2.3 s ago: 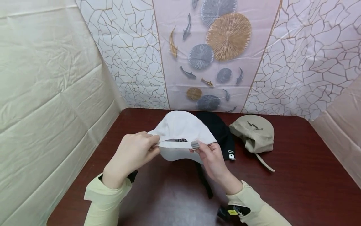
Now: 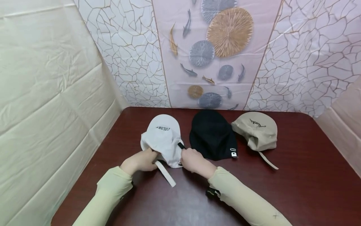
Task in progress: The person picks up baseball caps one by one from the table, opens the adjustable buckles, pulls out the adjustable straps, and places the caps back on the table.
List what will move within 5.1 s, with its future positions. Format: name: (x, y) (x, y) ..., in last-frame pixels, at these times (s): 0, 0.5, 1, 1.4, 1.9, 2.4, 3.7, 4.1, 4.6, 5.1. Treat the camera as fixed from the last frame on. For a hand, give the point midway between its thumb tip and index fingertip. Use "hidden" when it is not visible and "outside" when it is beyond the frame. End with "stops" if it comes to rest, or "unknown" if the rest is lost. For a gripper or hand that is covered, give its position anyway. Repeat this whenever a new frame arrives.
white baseball cap: (163, 139) (162, 128) (164, 126) (164, 127) (161, 130) stops
beige baseball cap: (256, 130) (256, 130) (256, 130) (256, 130) (256, 130) (253, 127) (261, 139) (264, 149) (266, 156) (270, 150)
left hand: (163, 158) (162, 141) (160, 142) unknown
right hand: (187, 159) (184, 148) (183, 145) (184, 141) (210, 123) (252, 127) (257, 155) (264, 164) (278, 145) (312, 153)

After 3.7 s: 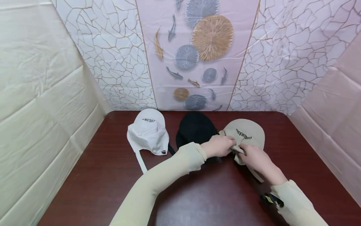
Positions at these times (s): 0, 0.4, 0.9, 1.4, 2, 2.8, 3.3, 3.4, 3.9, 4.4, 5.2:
beige baseball cap: (244, 137) (247, 146) (249, 152) (252, 146) (250, 147) (251, 144) (254, 131) (255, 130) (251, 130) (249, 132) (247, 132)
left hand: (234, 148) (239, 154) (248, 138) (250, 134) (248, 133) (248, 134) (247, 123) (247, 129) (249, 143) (246, 143) (245, 145)
right hand: (241, 152) (248, 160) (259, 141) (287, 147) (274, 168) (267, 159) (262, 143) (260, 140) (254, 140) (253, 144) (256, 143)

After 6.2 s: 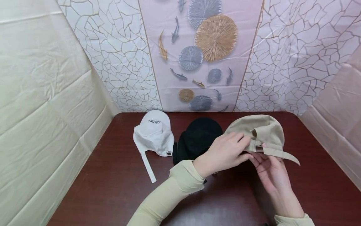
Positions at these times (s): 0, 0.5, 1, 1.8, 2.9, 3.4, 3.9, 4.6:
beige baseball cap: (257, 132) (256, 134) (254, 133) (250, 133) (248, 134) (248, 133) (256, 133) (256, 133)
left hand: (251, 149) (246, 151) (243, 151) (247, 151) (254, 151) (248, 151) (234, 147) (233, 148)

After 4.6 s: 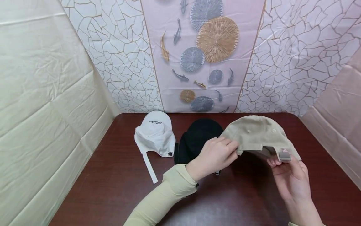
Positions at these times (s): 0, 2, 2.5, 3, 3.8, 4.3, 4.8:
beige baseball cap: (258, 134) (254, 183) (251, 181) (253, 180) (262, 179) (262, 160) (261, 150)
left hand: (235, 148) (225, 202) (230, 201) (229, 201) (238, 190) (239, 172) (243, 162)
right hand: (284, 155) (289, 214) (260, 179) (264, 179) (276, 191) (275, 169) (275, 158)

